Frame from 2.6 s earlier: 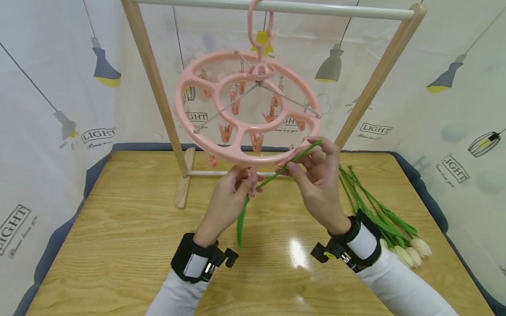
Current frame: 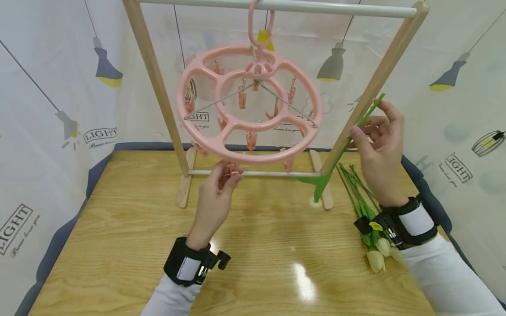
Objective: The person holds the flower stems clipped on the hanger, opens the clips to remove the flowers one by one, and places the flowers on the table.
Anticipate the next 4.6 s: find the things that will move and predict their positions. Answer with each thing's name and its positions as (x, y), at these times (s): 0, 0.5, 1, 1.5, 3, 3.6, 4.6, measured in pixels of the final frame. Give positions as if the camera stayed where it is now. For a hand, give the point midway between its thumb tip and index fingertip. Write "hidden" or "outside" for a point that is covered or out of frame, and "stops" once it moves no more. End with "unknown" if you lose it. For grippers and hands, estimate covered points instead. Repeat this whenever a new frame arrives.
white tulip with green stem: (335, 164) (357, 166) (375, 159) (393, 173) (385, 201) (380, 204) hidden
right hand: (360, 118) (391, 107) (409, 98) (389, 114) (367, 165) (362, 173) (359, 182)

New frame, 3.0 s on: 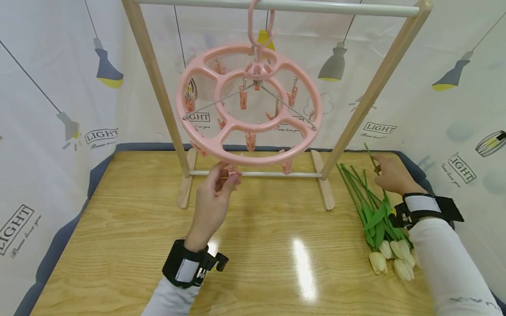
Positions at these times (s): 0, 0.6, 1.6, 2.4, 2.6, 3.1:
right hand: (369, 165) (364, 173) (360, 182) (364, 186) (366, 184) (373, 181)

